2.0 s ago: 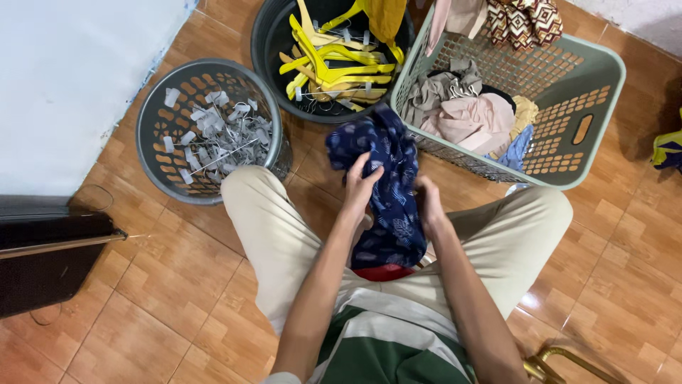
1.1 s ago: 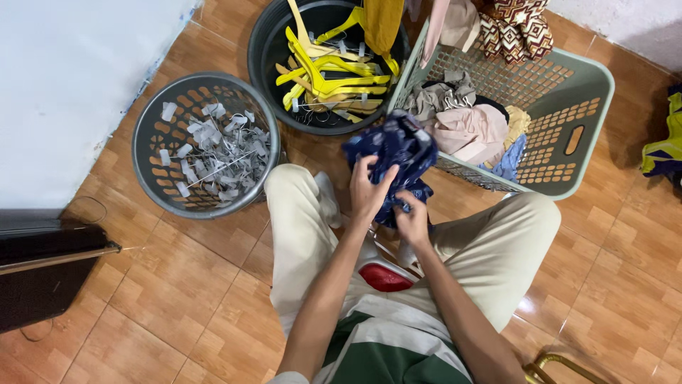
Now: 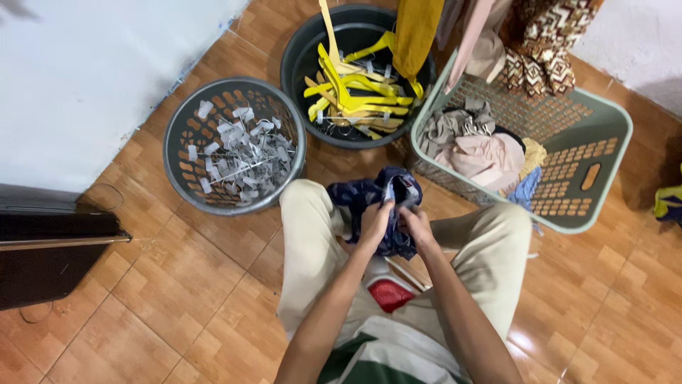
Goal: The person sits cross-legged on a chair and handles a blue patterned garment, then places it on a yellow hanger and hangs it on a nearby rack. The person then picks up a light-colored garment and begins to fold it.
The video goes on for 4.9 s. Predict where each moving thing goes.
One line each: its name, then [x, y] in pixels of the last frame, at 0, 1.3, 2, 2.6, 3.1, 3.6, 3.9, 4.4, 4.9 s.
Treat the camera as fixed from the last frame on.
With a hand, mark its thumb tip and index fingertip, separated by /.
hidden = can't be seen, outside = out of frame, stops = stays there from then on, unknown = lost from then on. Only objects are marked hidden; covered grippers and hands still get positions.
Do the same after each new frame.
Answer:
navy blue leaf-patterned garment: [378, 208] [369, 164] [370, 181] [359, 180] [361, 183] [359, 177] [358, 178] [357, 172] [362, 174]
yellow hanger: [347, 100] [341, 96] [345, 66] [349, 88] [358, 85] [358, 88] [353, 94] [358, 96] [390, 76]
left hand: [389, 201]/[388, 209] [346, 135]/[344, 134] [340, 152]/[343, 155] [347, 131]/[336, 122] [349, 141]/[346, 137] [355, 140]/[344, 127] [355, 137]/[342, 127] [347, 136]/[351, 131] [352, 146]/[350, 150]
right hand: [401, 208]/[399, 210] [366, 125]/[369, 113] [369, 103]/[370, 91] [365, 135]/[372, 133] [369, 132]/[376, 130] [371, 138]/[377, 136] [367, 144]/[373, 140] [366, 147]/[371, 146] [383, 119]/[387, 122]

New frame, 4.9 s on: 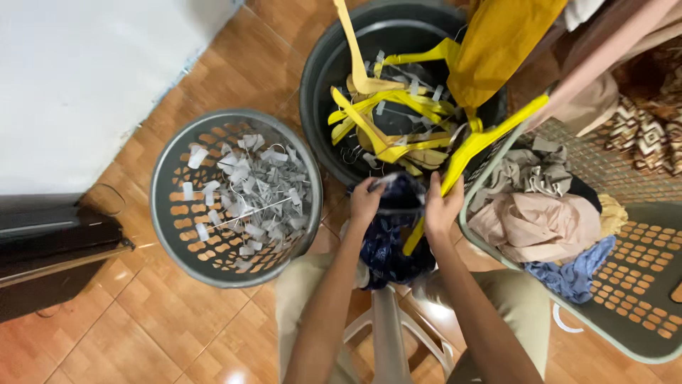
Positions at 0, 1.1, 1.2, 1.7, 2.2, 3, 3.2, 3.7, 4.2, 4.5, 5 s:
navy blue leaf-patterned garment: [394, 230] [415, 340] [422, 340] [416, 316] [419, 314] [419, 327] [418, 329] [428, 345] [427, 346] [437, 356] [435, 352]
yellow hanger: [465, 153] [492, 279] [486, 286] [470, 280] [508, 280] [513, 247] [472, 245] [432, 269] [441, 276] [418, 289] [417, 300]
left hand: [384, 184]/[381, 183] [393, 311]/[368, 300] [412, 340]/[409, 327] [447, 344]/[439, 322] [445, 339]/[451, 329] [458, 367]/[462, 333] [459, 357]/[457, 332] [426, 313]/[424, 306] [446, 339]/[422, 290] [436, 331]/[398, 275] [436, 332]/[413, 286]
right hand: [435, 173]/[439, 176] [460, 305]/[479, 288] [456, 305]/[472, 290] [446, 301]/[453, 286] [491, 297]/[497, 278] [494, 266]/[490, 258] [457, 268]/[456, 267] [428, 297]/[434, 287] [434, 303]/[435, 288] [418, 308]/[426, 302] [436, 338]/[433, 310]

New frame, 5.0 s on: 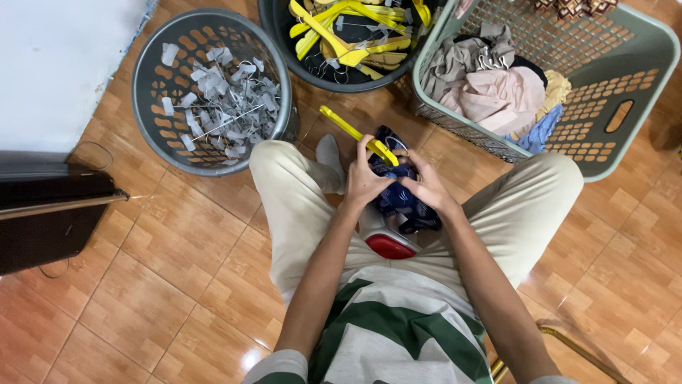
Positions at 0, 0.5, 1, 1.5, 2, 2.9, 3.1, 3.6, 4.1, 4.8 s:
navy blue leaf-patterned garment: [401, 192] [401, 178] [402, 179] [406, 180] [403, 179] [400, 180] [400, 182] [394, 180] [390, 167] [395, 173]
yellow hanger: [377, 148] [376, 148] [376, 146] [380, 146] [378, 147] [377, 148] [377, 147] [363, 150] stops
left hand: [399, 174]/[372, 135] [403, 170]/[374, 136] [398, 170]/[366, 131] [395, 173]/[375, 128] [390, 175]/[377, 130] [384, 154]/[384, 141] [388, 156]/[389, 146] [379, 153]/[378, 144] [372, 148]/[372, 136] [355, 140]/[348, 127]
right hand: [399, 180]/[392, 155] [405, 171]/[412, 163] [400, 178]/[404, 164] [409, 169]/[405, 163] [407, 171]/[402, 167] [409, 166]/[408, 159] [413, 153]/[412, 147] [402, 146]/[404, 122] [402, 199]/[402, 175] [433, 179]/[424, 170]

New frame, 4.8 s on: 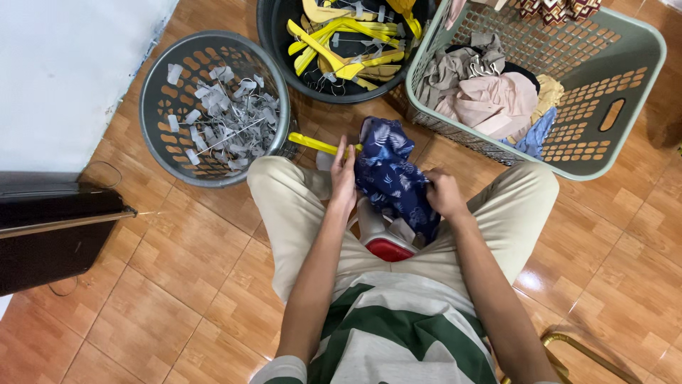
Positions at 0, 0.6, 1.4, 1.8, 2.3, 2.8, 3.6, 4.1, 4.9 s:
yellow hanger: [357, 156] [364, 155] [381, 160] [387, 165] [393, 165] [377, 167] [374, 163] [380, 166] [386, 168]
left hand: [351, 149]/[345, 136] [358, 148]/[353, 136] [370, 156]/[376, 146] [389, 167]/[389, 153] [386, 174]/[392, 167] [340, 155]/[362, 159] [336, 154]/[355, 159] [338, 159]/[358, 159] [347, 160]/[362, 163]
right hand: [429, 184]/[421, 175] [430, 175]/[423, 164] [401, 189]/[400, 181] [406, 188]/[406, 180] [410, 184]/[411, 175] [411, 188]/[412, 180] [435, 168]/[440, 158] [444, 166]/[449, 157] [453, 163]/[459, 153]

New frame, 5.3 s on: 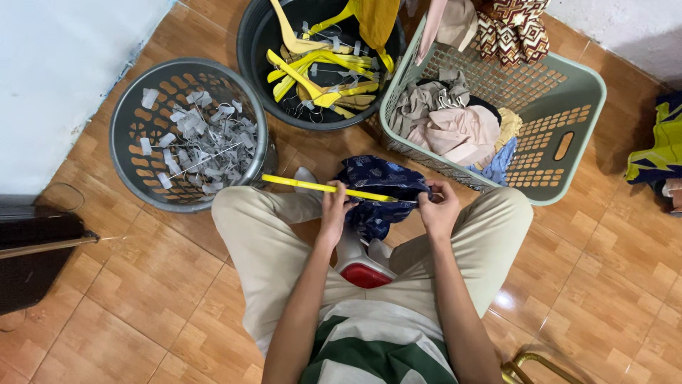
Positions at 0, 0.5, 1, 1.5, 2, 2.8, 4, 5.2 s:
yellow hanger: [362, 195] [358, 196] [354, 195] [346, 193] [338, 185] [354, 190] [361, 190] [343, 187]
left hand: [341, 187]/[343, 186] [362, 194]/[349, 187] [342, 186]/[346, 187] [330, 183]/[336, 183] [320, 179]/[330, 181] [355, 186]/[351, 189] [312, 180]/[318, 174] [322, 172]/[311, 172]
right hand: [424, 192]/[426, 182] [400, 197]/[403, 185] [384, 196]/[390, 176] [399, 212]/[399, 194] [420, 197]/[419, 186] [418, 188]/[415, 184] [421, 187]/[420, 185] [422, 187]/[421, 179]

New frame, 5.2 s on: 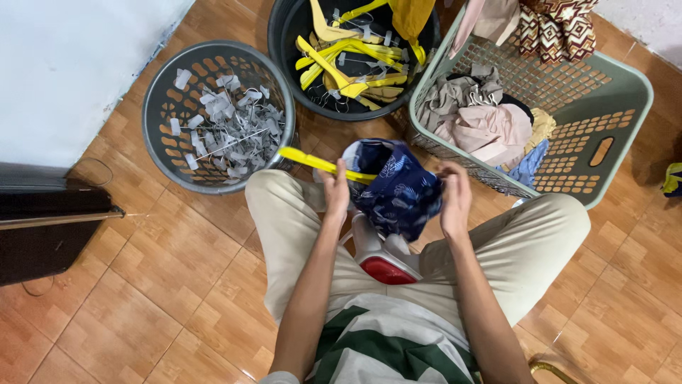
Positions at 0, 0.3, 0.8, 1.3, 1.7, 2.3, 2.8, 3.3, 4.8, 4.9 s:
navy blue leaf-patterned garment: [396, 188] [387, 181] [387, 182] [387, 181] [382, 184] [377, 184] [390, 191] [386, 195] [395, 199] [397, 201]
yellow hanger: [360, 177] [353, 173] [353, 174] [354, 171] [341, 168] [332, 169] [362, 174] [366, 180] stops
left hand: [340, 161]/[328, 160] [329, 161]/[322, 160] [327, 164]/[330, 161] [346, 166]/[353, 163] [325, 164]/[330, 161] [318, 165]/[326, 159] [350, 170]/[351, 165] [363, 172]/[365, 171] [332, 173]/[346, 168] [337, 172]/[349, 167]
right hand: [443, 181]/[442, 174] [431, 195]/[436, 183] [404, 212]/[404, 211] [401, 207]/[401, 205] [417, 199]/[417, 198] [423, 234]/[427, 227] [417, 180]/[418, 164] [412, 177]/[415, 174] [397, 194]/[393, 177] [397, 195]/[392, 177]

